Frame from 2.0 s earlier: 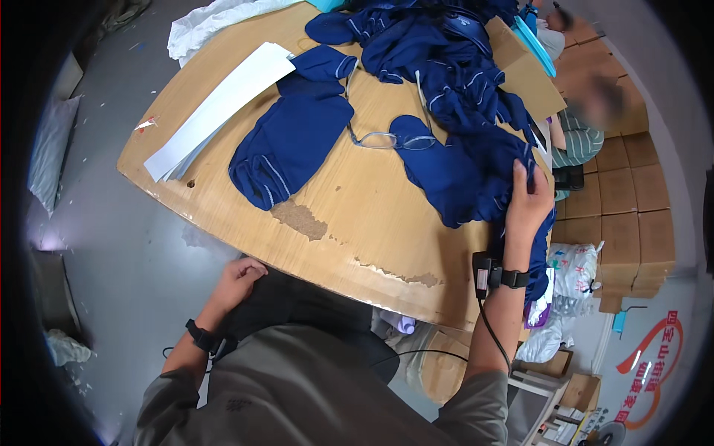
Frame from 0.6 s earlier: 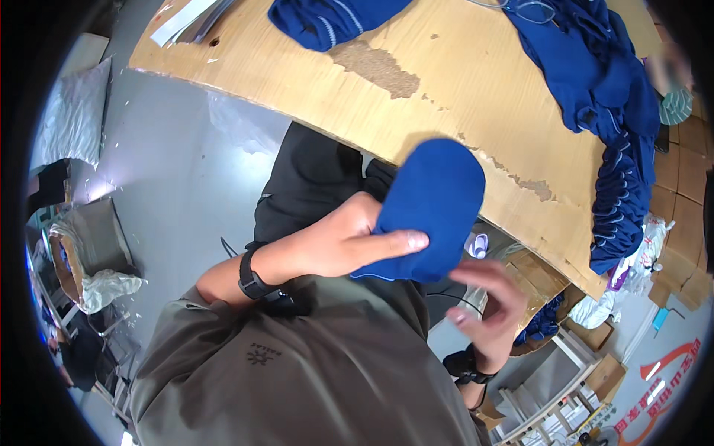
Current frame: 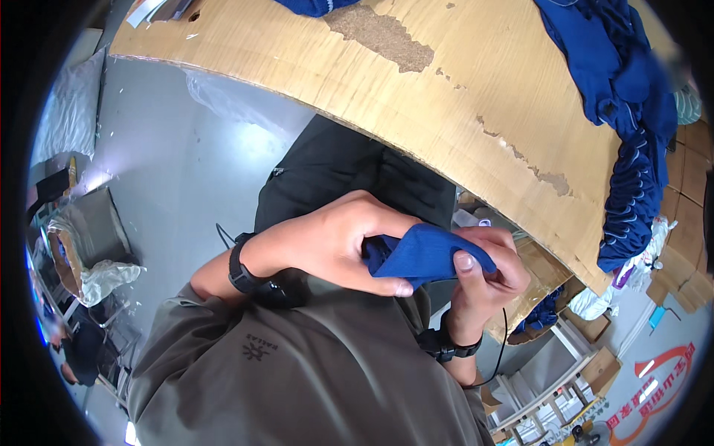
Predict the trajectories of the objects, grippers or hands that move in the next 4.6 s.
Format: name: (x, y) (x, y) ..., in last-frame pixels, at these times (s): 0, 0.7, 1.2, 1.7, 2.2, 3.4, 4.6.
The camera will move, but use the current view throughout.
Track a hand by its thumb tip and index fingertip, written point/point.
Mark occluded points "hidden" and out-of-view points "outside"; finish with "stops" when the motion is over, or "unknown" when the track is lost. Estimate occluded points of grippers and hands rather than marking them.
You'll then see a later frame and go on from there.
pair of navy socks: (426, 253) (405, 237) (390, 234) (416, 213) (426, 204) (428, 207) (422, 247)
left hand: (403, 295)/(431, 249) (390, 202)/(423, 202) (382, 208)/(412, 196) (388, 206)/(403, 209) (403, 217)/(414, 215) (398, 221)/(412, 211) (399, 254)/(391, 246)
right hand: (444, 255)/(465, 241) (438, 289)/(463, 275) (402, 289)/(412, 268) (422, 234)/(442, 221) (430, 230)/(449, 214) (437, 217)/(457, 213) (403, 259)/(421, 222)

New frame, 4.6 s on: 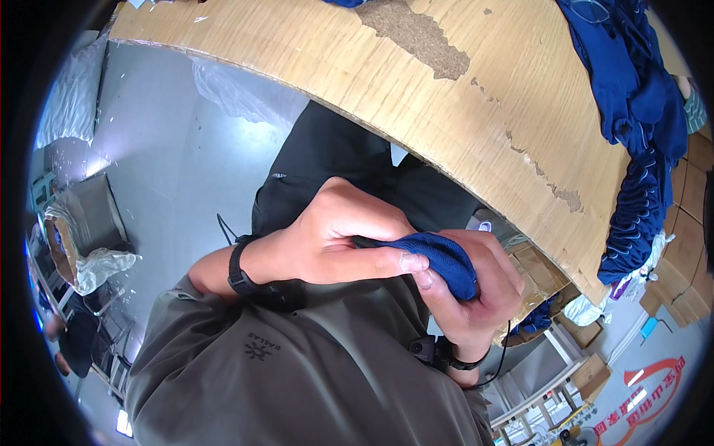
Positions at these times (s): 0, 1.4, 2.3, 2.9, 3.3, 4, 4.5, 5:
pair of navy socks: (437, 256) (445, 264) (548, 164) (547, 161) (551, 164) (544, 149) (519, 152) (522, 153)
left hand: (414, 263)/(404, 254) (354, 294)/(389, 217) (468, 90)/(518, 45) (447, 151)/(492, 103) (460, 153)/(498, 133) (469, 90)/(495, 56) (435, 48)/(461, 9) (416, 73)/(441, 55)
right hand: (417, 268)/(438, 231) (576, 266)/(555, 248) (594, 213)/(570, 234) (598, 198)/(581, 229) (598, 199)/(581, 231) (593, 190)/(582, 223) (588, 195)/(576, 228) (585, 192)/(573, 224)

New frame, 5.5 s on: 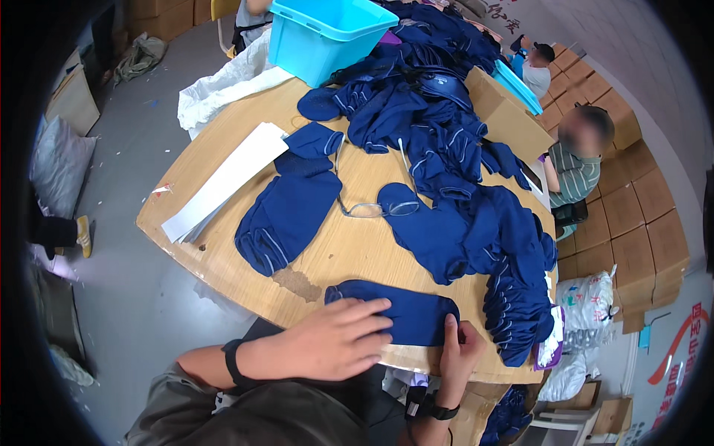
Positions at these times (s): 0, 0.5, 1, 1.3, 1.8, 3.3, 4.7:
navy eye mask with black straps: hidden hidden hidden hidden hidden (517, 120) (340, 368)
navy eye mask with white logo: hidden hidden hidden hidden hidden (487, 147) (392, 199)
left hand: (370, 352)/(382, 336) (366, 343)/(377, 329) (377, 346)/(384, 334) (376, 350)/(382, 335) (385, 355)/(377, 332) (368, 325)/(375, 320) (330, 364)/(336, 338)
right hand: (450, 316)/(453, 339) (476, 323)/(478, 323) (528, 136)/(526, 140) (466, 95)/(480, 80) (437, 111)/(446, 91) (526, 117)/(528, 143) (447, 392)/(430, 361)

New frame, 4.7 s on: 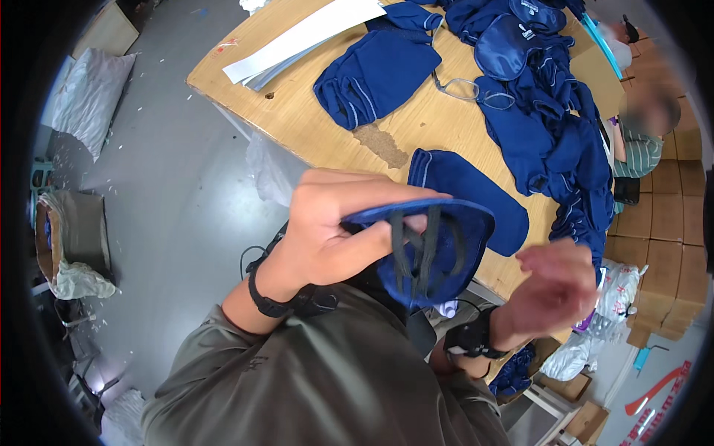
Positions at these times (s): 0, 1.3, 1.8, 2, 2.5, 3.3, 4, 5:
navy eye mask with black straps: (433, 248) (363, 235) (403, 279) (397, 260) (397, 246) (392, 229) (390, 230) (328, 167)
left hand: (426, 237)/(430, 209) (320, 234)/(338, 222) (403, 301)/(425, 250) (397, 266)/(410, 252) (377, 224)/(410, 241) (345, 204)/(396, 209) (329, 192)/(391, 181) (358, 208)/(354, 177)
right hand: (551, 298)/(529, 261) (402, 303)/(381, 297) (369, 298)/(386, 276) (388, 291)/(391, 276) (398, 292)/(396, 265) (390, 301)/(398, 302) (394, 312)/(382, 308) (404, 285)/(399, 297)

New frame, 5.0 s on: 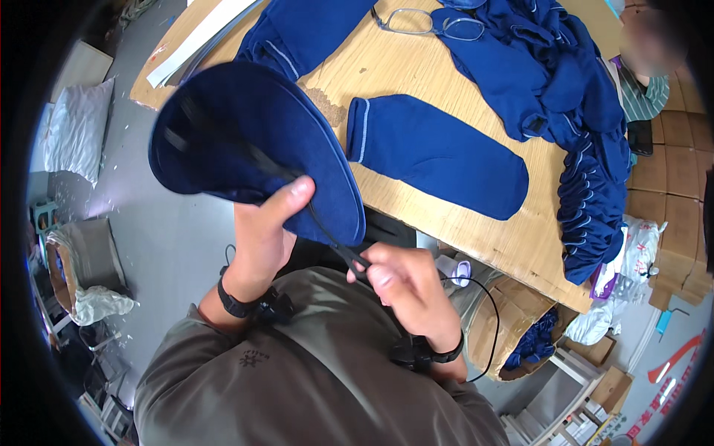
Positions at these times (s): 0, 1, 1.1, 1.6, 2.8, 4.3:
pair of navy socks: (437, 153) (437, 153) (437, 153) (442, 156) (365, 172) (401, 123)
navy eye mask with black straps: (257, 145) (412, 280) (417, 299) (553, 306) (517, 253) (511, 243)
left hand: (298, 183)/(296, 148) (373, 285)/(394, 263) (378, 307)/(397, 297) (341, 179)/(381, 142) (298, 194)/(314, 150) (355, 218)/(395, 196)
right hand: (367, 268)/(368, 281) (409, 300)/(431, 261) (437, 322)/(416, 296) (588, 297)/(590, 266) (555, 240)/(535, 242) (538, 230)/(524, 228)

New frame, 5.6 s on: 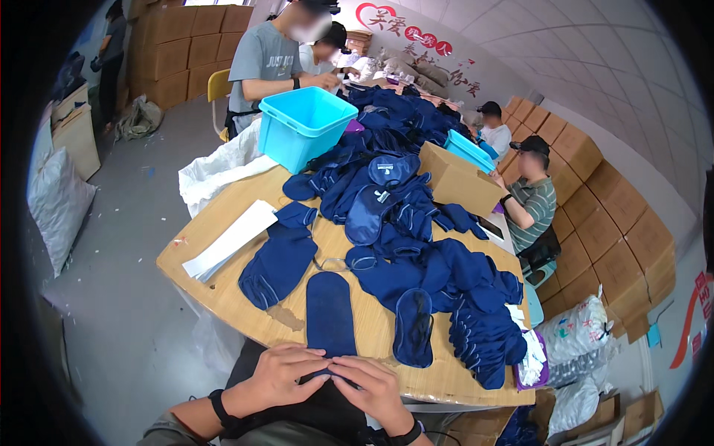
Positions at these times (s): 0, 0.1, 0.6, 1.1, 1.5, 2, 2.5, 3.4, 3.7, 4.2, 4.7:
left hand: (325, 376)/(327, 363) (329, 374)/(330, 360) (334, 362)/(333, 357) (328, 371)/(339, 357) (327, 380)/(335, 367) (316, 375)/(327, 369) (321, 365)/(321, 354) (312, 365)/(326, 358) (319, 360)/(325, 346) (315, 355)/(326, 344) (322, 362)/(329, 345)
right hand: (336, 377)/(333, 366) (340, 374)/(339, 363) (345, 366)/(344, 359) (346, 359)/(347, 355) (346, 371)/(348, 364) (349, 372)/(347, 362) (347, 366)/(343, 353) (346, 363)/(344, 350) (344, 360)/(343, 347) (347, 345)/(350, 343) (351, 365)/(350, 352)

